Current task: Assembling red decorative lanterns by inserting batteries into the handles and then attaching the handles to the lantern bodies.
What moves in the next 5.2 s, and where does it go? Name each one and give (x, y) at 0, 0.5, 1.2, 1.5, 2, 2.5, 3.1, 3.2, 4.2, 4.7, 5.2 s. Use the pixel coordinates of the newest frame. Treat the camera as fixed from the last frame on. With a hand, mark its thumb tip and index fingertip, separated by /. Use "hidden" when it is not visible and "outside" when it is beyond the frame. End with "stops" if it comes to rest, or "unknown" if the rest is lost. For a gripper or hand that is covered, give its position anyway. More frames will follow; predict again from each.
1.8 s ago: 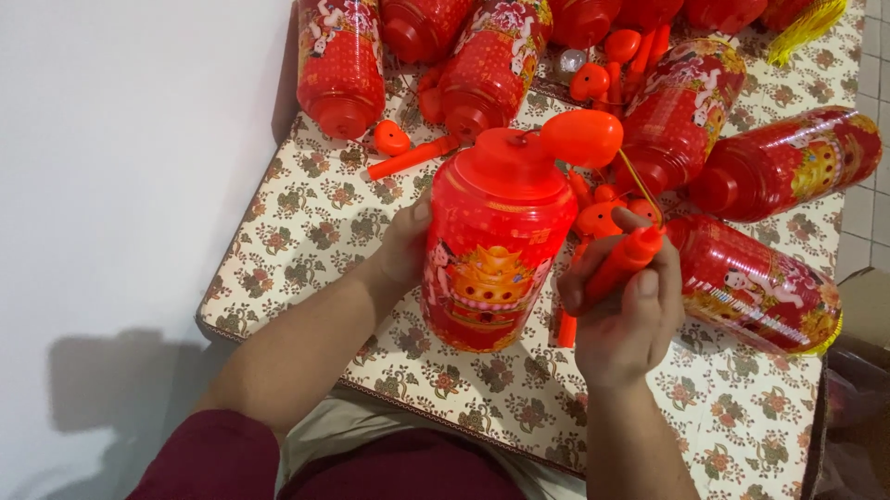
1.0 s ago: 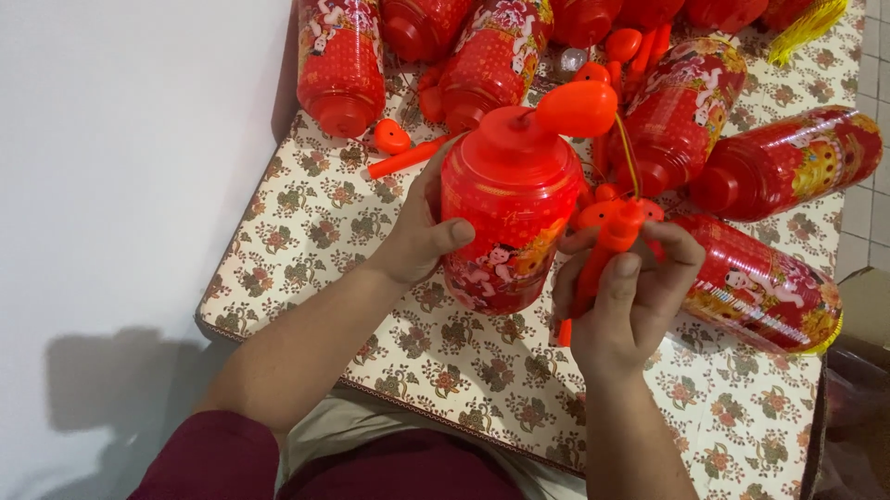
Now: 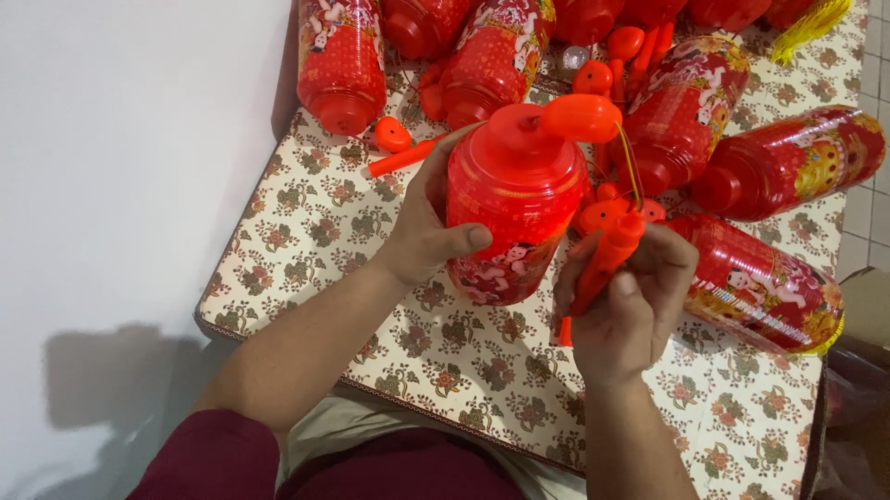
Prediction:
red decorated lantern body: (512, 208) (496, 227) (509, 213) (510, 215) (510, 214) (511, 217) (512, 241) (512, 243) (490, 318) (474, 312) (372, 308)
red handle tube: (598, 269) (598, 266) (593, 267) (593, 266) (592, 265) (593, 266) (595, 267) (594, 266) (576, 323) (556, 328) (580, 308)
red pointed handle cap: (629, 229) (627, 218) (618, 224) (619, 221) (619, 222) (619, 222) (622, 220) (617, 215) (595, 280) (565, 286) (542, 260)
left hand: (482, 226)/(485, 131) (432, 205)/(492, 159) (475, 221)/(484, 129) (475, 221)/(487, 130) (475, 219)/(487, 128) (475, 223)/(488, 131) (477, 240)/(503, 144) (479, 232)/(504, 139) (473, 299)/(498, 220) (474, 276)/(489, 220) (436, 321)/(421, 243)
right hand: (623, 274)/(635, 233) (609, 275)/(632, 230) (599, 278)/(621, 236) (601, 277)/(620, 233) (602, 277)/(624, 234) (600, 277)/(624, 232) (615, 279)/(641, 233) (610, 278)/(632, 232) (582, 341)/(599, 293) (567, 325)/(571, 296) (575, 284)/(553, 258)

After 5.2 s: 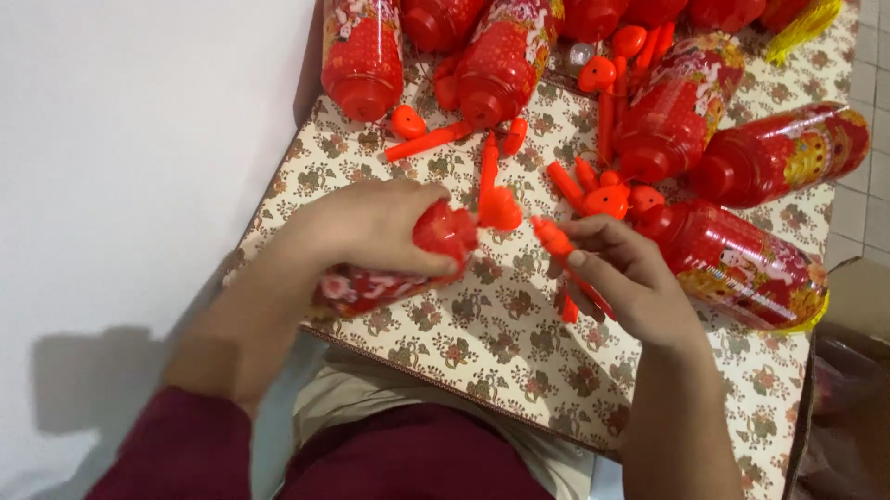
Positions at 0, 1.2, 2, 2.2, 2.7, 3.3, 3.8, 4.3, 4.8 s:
red decorated lantern body: (394, 271) (361, 186) stops
red handle tube: (583, 278) (578, 265) (570, 254) (571, 254) (574, 255) (577, 257) (579, 257) (575, 251) (573, 247)
red pointed handle cap: (548, 233) (544, 233) (529, 222) (530, 222) (531, 222) (534, 227) (540, 227) (517, 224) (510, 252)
left hand: (452, 283)/(436, 217) (547, 256)/(536, 247) (532, 250)/(528, 235) (530, 248)/(525, 239) (529, 248)/(523, 238) (534, 255)/(525, 242) (533, 255)/(523, 243) (516, 253)/(517, 244) (506, 233)/(522, 236)
right hand: (578, 255)/(558, 232) (546, 265)/(543, 246) (554, 274)/(565, 232) (549, 259)/(556, 233) (548, 258)/(559, 235) (553, 257)/(560, 241) (553, 257)/(555, 242) (556, 259)/(563, 230) (563, 256)/(564, 226)

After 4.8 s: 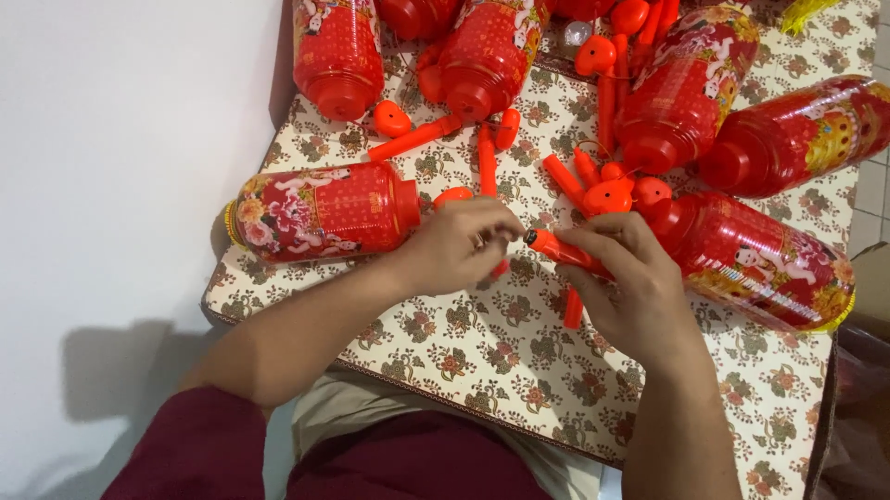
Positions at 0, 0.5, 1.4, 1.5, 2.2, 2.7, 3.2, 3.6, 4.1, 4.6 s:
red handle tube: (573, 256) (569, 271) (573, 275) (569, 269) (571, 268) (588, 255) (594, 262) (581, 281) (585, 288) (594, 292)
black and orange battery: (530, 237) (496, 257) (510, 279) (503, 280) (505, 285) (501, 268) (503, 237) (503, 253) (505, 270) (504, 247)
blue and silver battery: hidden hidden hidden hidden hidden (508, 281) (517, 251) (534, 259) (536, 282) (547, 280)
left hand: (499, 241)/(517, 244) (515, 233)/(538, 255) (521, 241)/(546, 275) (524, 245)/(544, 278) (528, 246)/(543, 284) (519, 245)/(539, 261) (496, 269)/(541, 222) (523, 270)/(531, 209) (518, 280)/(531, 242) (493, 268)/(520, 248)
right hand: (563, 264)/(562, 233) (551, 278)/(559, 248) (547, 281)/(584, 222) (544, 283)/(573, 224) (555, 278)/(619, 241) (577, 266)/(650, 239) (586, 264)/(583, 240) (531, 283)/(544, 249) (526, 292)/(538, 274) (548, 290)/(565, 272)

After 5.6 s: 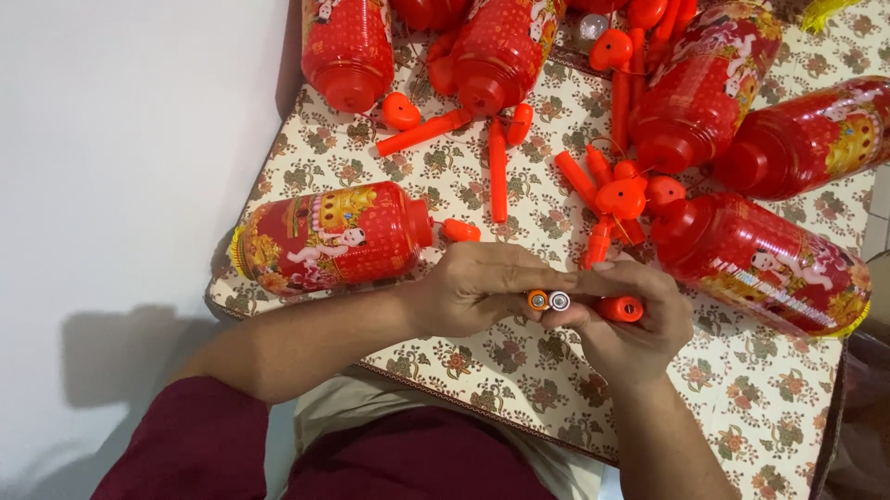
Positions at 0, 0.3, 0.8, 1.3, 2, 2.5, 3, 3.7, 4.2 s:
red handle tube: (620, 308) (620, 302) (624, 301) (600, 269) (587, 229) (584, 212) (582, 211) (614, 225) (614, 246)
red pointed handle cap: (508, 286) (508, 286) (508, 286) (508, 286) (508, 286) (508, 286) (508, 286) (519, 269) (525, 259)
black and orange battery: (538, 299) (539, 295) (537, 293) (540, 241) (537, 207) (540, 192) stops
blue and silver battery: (559, 300) (559, 296) (555, 300) (558, 247) (560, 211) (559, 195) stops
left hand: (544, 308)/(571, 280) (543, 305)/(572, 280) (544, 297)/(561, 282) (535, 250)/(552, 227) (544, 223)/(545, 197) (539, 198)/(543, 180) (539, 200)/(543, 182) (533, 225)/(549, 215) (500, 255)/(517, 248)
right hand: (560, 312)/(606, 271) (565, 308)/(608, 259) (555, 308)/(606, 255) (539, 261)/(557, 236) (555, 213)/(566, 201) (559, 198)/(566, 181) (562, 198)/(566, 179) (587, 201)/(597, 189) (676, 220)/(622, 221)

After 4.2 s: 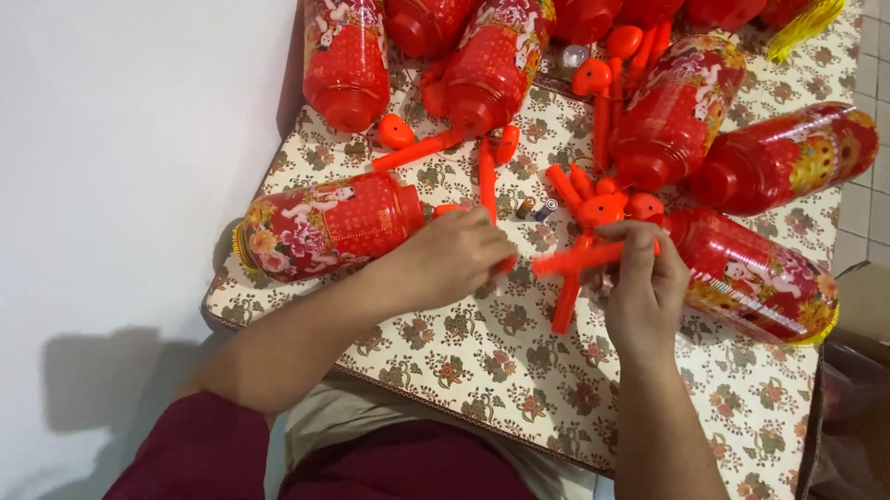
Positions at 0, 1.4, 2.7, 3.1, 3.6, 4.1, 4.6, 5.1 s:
red handle tube: (591, 257) (582, 265) (575, 278) (578, 275) (569, 274) (571, 275) (560, 280) (562, 276)
red pointed handle cap: (503, 264) (519, 246) (520, 257) (519, 255) (519, 254) (521, 257) stops
left hand: (486, 268)/(503, 260) (514, 258)/(520, 245) (517, 267)/(525, 254) (517, 267)/(526, 250) (515, 266)/(522, 249) (517, 267)/(523, 254) (518, 273)/(517, 263) (517, 269)/(513, 259)
right hand: (646, 233)/(598, 234) (570, 268)/(584, 250) (549, 280)/(572, 263) (552, 273)/(578, 259) (556, 278)/(567, 265) (542, 283)/(563, 251) (554, 278)/(553, 268) (547, 278)/(553, 260)

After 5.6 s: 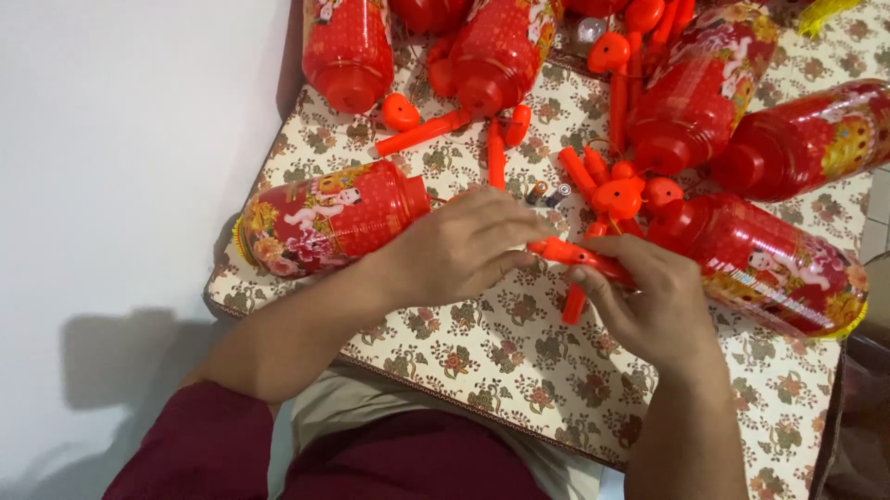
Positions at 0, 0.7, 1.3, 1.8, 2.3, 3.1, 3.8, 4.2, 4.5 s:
red handle tube: (590, 261) (516, 298) (511, 322) stops
red pointed handle cap: (542, 247) (463, 284) (471, 297) (471, 297) (471, 297) (471, 297) hidden hidden hidden
crumpled white tissue: hidden hidden (648, 291) (619, 281) (557, 239) (568, 230) (572, 222) (567, 222) (566, 227)
left hand: (537, 262)/(548, 242) (402, 230)/(434, 204) (462, 318)/(472, 290) (543, 275)/(564, 253) (545, 242)/(563, 218) (546, 249)/(554, 254) (548, 230)/(554, 233) stops
right hand: (571, 269)/(576, 250) (488, 311)/(485, 281) (636, 296)/(641, 265) (619, 301)/(620, 283) (572, 250)/(561, 231) (586, 245)/(583, 233) (571, 238)/(625, 209) (596, 244)/(615, 193) (608, 250)/(609, 190)

